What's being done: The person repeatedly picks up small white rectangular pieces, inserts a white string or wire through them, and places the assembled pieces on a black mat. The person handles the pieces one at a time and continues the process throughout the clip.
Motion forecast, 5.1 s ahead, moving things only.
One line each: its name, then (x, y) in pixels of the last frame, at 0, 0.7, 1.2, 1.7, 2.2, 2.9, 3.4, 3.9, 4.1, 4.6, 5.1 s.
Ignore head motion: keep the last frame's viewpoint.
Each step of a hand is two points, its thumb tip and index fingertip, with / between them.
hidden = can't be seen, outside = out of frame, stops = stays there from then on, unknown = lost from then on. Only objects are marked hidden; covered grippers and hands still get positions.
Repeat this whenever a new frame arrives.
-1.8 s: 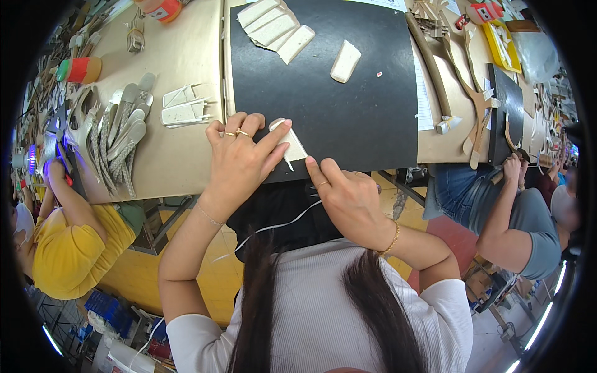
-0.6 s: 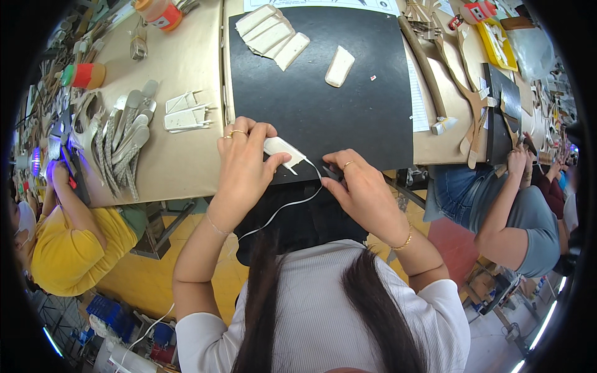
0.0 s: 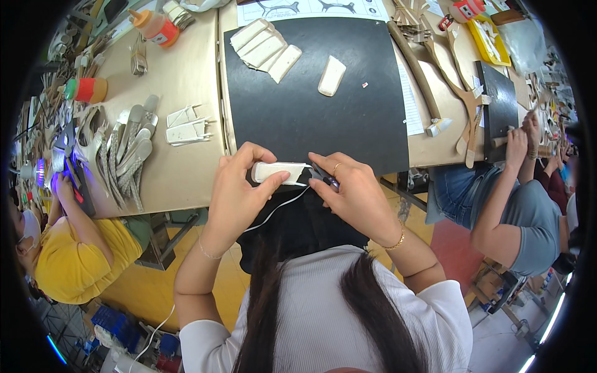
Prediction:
white rectangular piece: (278, 173) (195, 148) stops
white rectangular piece: (331, 76) (331, 76) (333, 92) (297, 111) stops
long white string: (280, 205) (289, 195) (316, 146) (285, 185) (289, 245) (215, 277) (262, 215) (273, 199) (289, 200) (337, 179) (295, 146)
purple-handled thread snips: (324, 176) (359, 141) (397, 143) (395, 130) (410, 116) (431, 105) (463, 92) (487, 113) (460, 117) (339, 141) (332, 157)
left hand: (281, 174)/(267, 164) (198, 148)/(177, 135) (318, 94)/(341, 74) (188, 217)/(158, 186) unknown
right hand: (314, 180)/(310, 154) (336, 146)/(338, 120) (384, 112)/(397, 93) (386, 93)/(393, 74) (404, 82)/(389, 62) (433, 71)/(417, 49) (470, 59)/(455, 35) (503, 79)/(493, 52) (423, 97)/(432, 52) (310, 157)/(307, 96) (303, 158)/(308, 137)

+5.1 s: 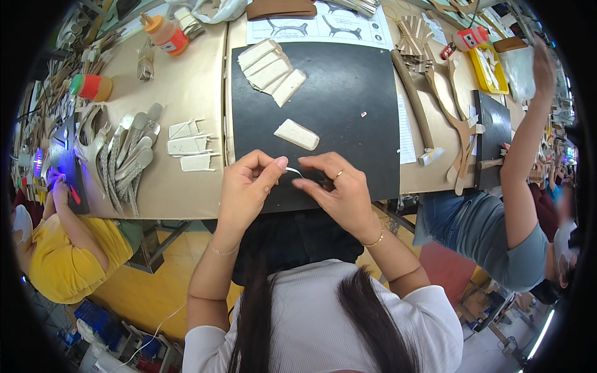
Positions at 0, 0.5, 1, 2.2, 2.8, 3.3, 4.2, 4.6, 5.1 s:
white rectangular piece: (297, 134) (295, 152) (289, 164) (291, 164) (299, 171) (300, 173) (294, 176) stops
long white string: (293, 170) (331, 182) (320, 192) (327, 195) (308, 161) (308, 161) (302, 155) (298, 162) (305, 195)
left hand: (282, 157)/(280, 170) (294, 182)/(289, 152) (293, 195)/(286, 166) (289, 195)/(286, 166) (285, 185)/(301, 161) (289, 181)/(301, 160) (280, 180)/(287, 160) (285, 180)/(289, 160) (285, 179)/(292, 159)
right hand: (299, 182)/(305, 162) (319, 143)/(318, 147) (291, 154)/(299, 157) (309, 160)/(320, 164) (317, 182)/(311, 162) (326, 184)/(312, 163) (312, 168)/(309, 151) (314, 184)/(302, 168) (317, 188)/(301, 169)

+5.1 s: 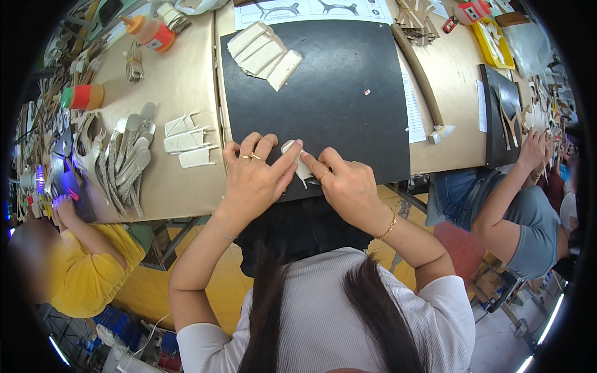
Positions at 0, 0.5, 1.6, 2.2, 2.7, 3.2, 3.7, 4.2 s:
white rectangular piece: (298, 160) (293, 154) (287, 169) (287, 179) (234, 164) (190, 152) stops
white rectangular piece: (245, 36) (245, 36) (245, 36) (245, 36) (245, 36) (251, 34) (296, 159) (293, 159)
long white string: (312, 182) (303, 154) (313, 161) (314, 164) (336, 178) (338, 178) (335, 180) (302, 204)
purple-handled thread snips: hidden hidden (332, 175) (330, 168) (374, 136) (397, 138) (359, 140) (344, 159)
left hand: (290, 166)/(295, 145) (290, 166)/(286, 141) (294, 171)/(275, 164) (297, 182)/(278, 176) (210, 122)/(194, 111) (268, 62)/(257, 51) (316, 162)/(305, 147) (283, 148)/(277, 159)
right hand: (324, 173)/(305, 155) (330, 180)/(314, 163) (331, 179)/(337, 165) (327, 168)/(332, 158) (345, 140)/(362, 115) (371, 128)/(387, 107) (331, 146)/(340, 112) (309, 172)/(321, 131)

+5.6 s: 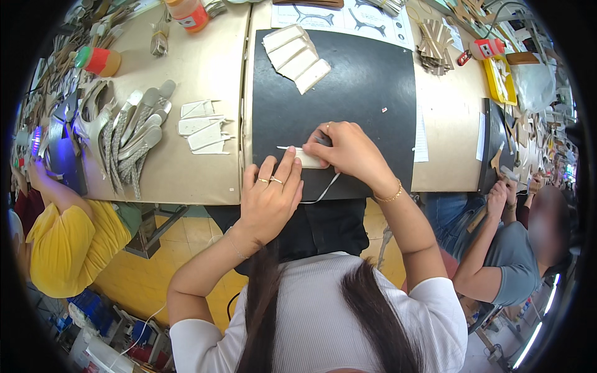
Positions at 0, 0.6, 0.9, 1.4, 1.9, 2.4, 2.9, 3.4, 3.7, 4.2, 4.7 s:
long white string: (326, 189) (334, 192) (335, 192) (323, 202) (320, 203) (319, 205) (315, 199) (320, 203) (317, 202) (311, 205) (307, 204)
purple-handled thread snips: (325, 141) (347, 146) (345, 149) hidden hidden hidden (352, 164) hidden hidden hidden hidden
left hand: (295, 183)/(296, 160) (294, 180)/(295, 157) (295, 175)/(321, 151) (298, 170)/(321, 153) (301, 167)/(319, 152) (303, 166)/(319, 151) (300, 165)/(305, 147) (303, 167)/(306, 145) (301, 167)/(307, 145) (306, 165)/(305, 147) (306, 146)/(302, 138)
right hand: (308, 145)/(319, 153) (330, 148)/(343, 152) (330, 149)/(339, 147) (338, 179)/(334, 158) (336, 186)/(330, 159) (336, 187)/(330, 160) (336, 162)/(338, 144) (325, 184)/(322, 162) stops

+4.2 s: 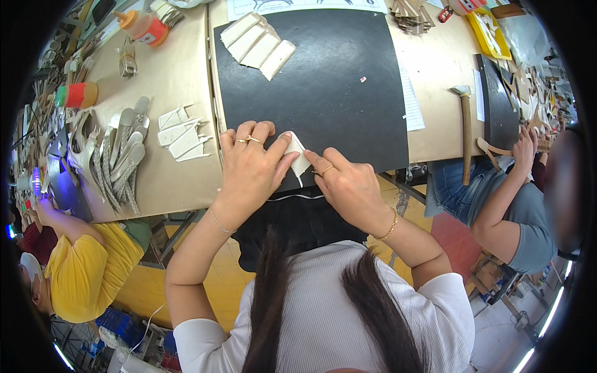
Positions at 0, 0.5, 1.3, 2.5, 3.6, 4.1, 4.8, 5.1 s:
white rectangular piece: (296, 155) (294, 154) (294, 153) (270, 149) (175, 148) stops
white rectangular piece: (239, 29) (239, 29) (239, 29) (239, 29) (239, 29) (239, 29) (251, 40) (255, 39)
long white string: (303, 197) (299, 196) (302, 202) (303, 152) (233, 216) (239, 212) (326, 186) (330, 188)
purple-handled thread snips: hidden hidden hidden (323, 165) hidden hidden (421, 177) (424, 179)
left hand: (291, 155)/(286, 137) (288, 136)/(282, 128) (289, 161)/(291, 140) (269, 152)/(244, 132) (170, 149)/(143, 145) (253, 102)/(244, 84) (251, 52)/(238, 38) (254, 47)/(243, 38)
right hand: (318, 176)/(307, 152) (317, 175)/(306, 152) (324, 184)/(316, 165) (316, 168)/(324, 149) (350, 200)/(349, 196) (345, 185)/(345, 179) (416, 160)/(417, 154) (414, 152)/(414, 146)

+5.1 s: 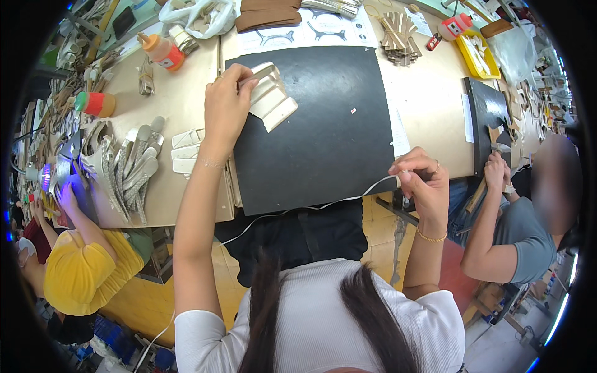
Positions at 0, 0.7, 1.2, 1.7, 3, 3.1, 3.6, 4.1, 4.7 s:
white rectangular piece: (260, 74) (286, 176) (286, 177) (287, 179) (298, 174) (299, 174) (297, 181) (292, 175) (291, 176)
long white string: (322, 207) (329, 195) (328, 196) (326, 196) (317, 209) (317, 210) (307, 210) (304, 209) (302, 210)
purple-handled thread snips: (407, 198) (309, 161) hidden hidden hidden hidden hidden hidden hidden
left hand: (259, 81)/(250, 71) (293, 212)/(283, 188) (294, 213)/(284, 186) (295, 212)/(284, 186) (292, 186)/(303, 166) (293, 186)/(302, 166) (280, 184)/(304, 169) (287, 182)/(281, 162) (286, 183)/(281, 162)
right hand: (397, 173)/(397, 168) (288, 171)/(292, 170) (288, 167)/(291, 166) (287, 166)/(292, 165) (323, 176)/(316, 166) (328, 182)/(317, 168) (326, 187)/(314, 169) (306, 172)/(305, 161) (310, 184)/(305, 163)

